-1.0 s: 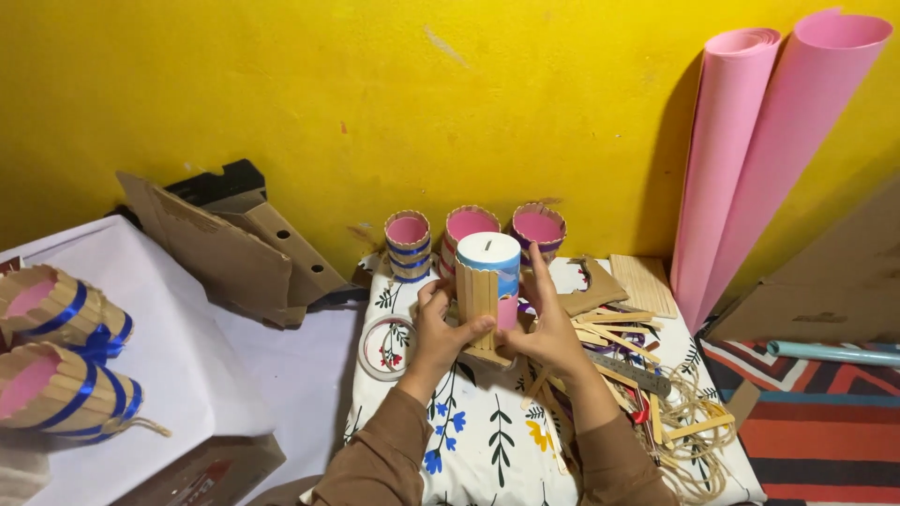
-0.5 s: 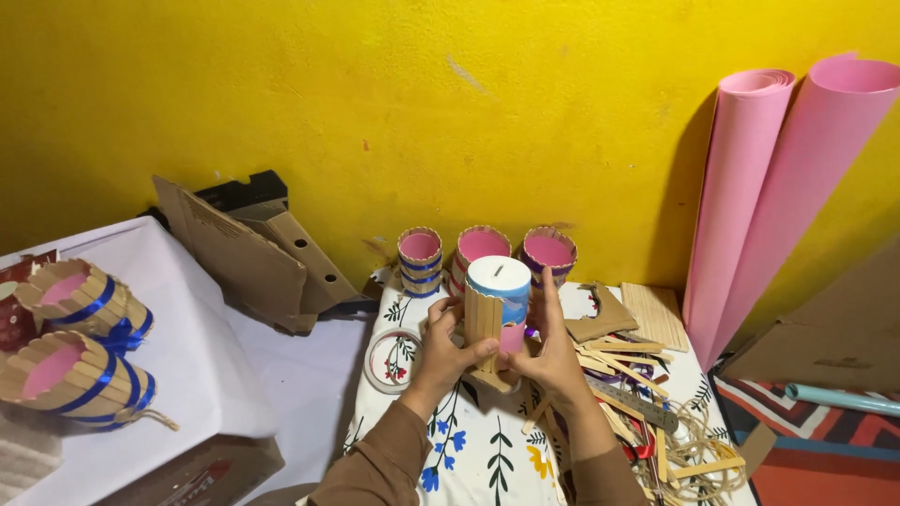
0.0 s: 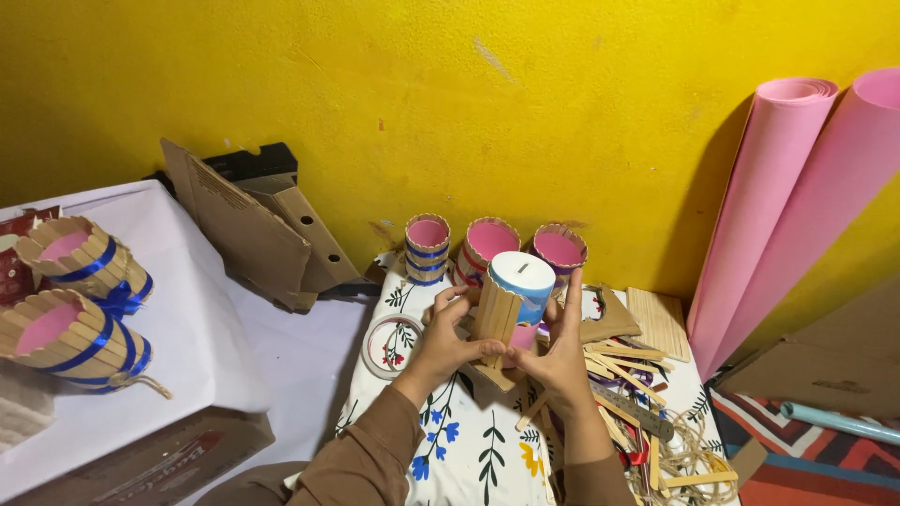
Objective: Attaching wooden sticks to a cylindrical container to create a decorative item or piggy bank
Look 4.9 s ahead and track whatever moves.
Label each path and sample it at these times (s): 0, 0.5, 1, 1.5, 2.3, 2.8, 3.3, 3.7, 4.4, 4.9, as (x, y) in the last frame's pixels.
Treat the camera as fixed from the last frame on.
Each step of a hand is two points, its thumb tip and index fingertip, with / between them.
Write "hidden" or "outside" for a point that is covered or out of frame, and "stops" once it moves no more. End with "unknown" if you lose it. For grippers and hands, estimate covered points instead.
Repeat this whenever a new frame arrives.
wooden craft stick: hidden hidden hidden hidden (518, 325) (512, 329) (550, 323) (613, 358) (600, 394) (573, 366)
right hand: (504, 352)/(582, 267) (500, 354)/(581, 268) (499, 355)/(578, 269) (633, 385)/(624, 374) (504, 335)/(513, 318) (505, 336)/(512, 324) (558, 333)/(563, 327) (609, 351)/(617, 358) (610, 396)/(614, 387) (573, 351)/(578, 368)

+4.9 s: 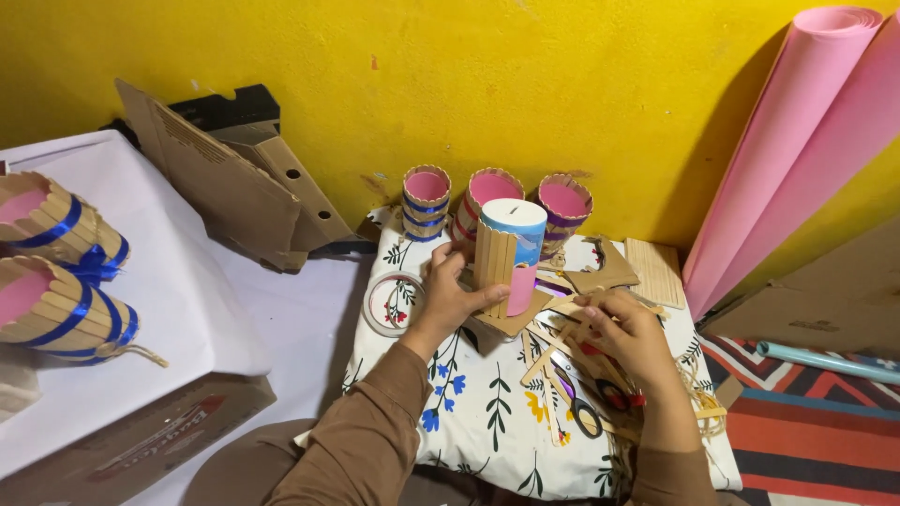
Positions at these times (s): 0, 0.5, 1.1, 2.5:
wooden craft stick: (579, 318) (525, 278) (519, 278) (503, 285)
right hand: (581, 303)/(585, 319) (526, 271)/(535, 255) (513, 275)/(525, 262) (510, 309)/(564, 227)

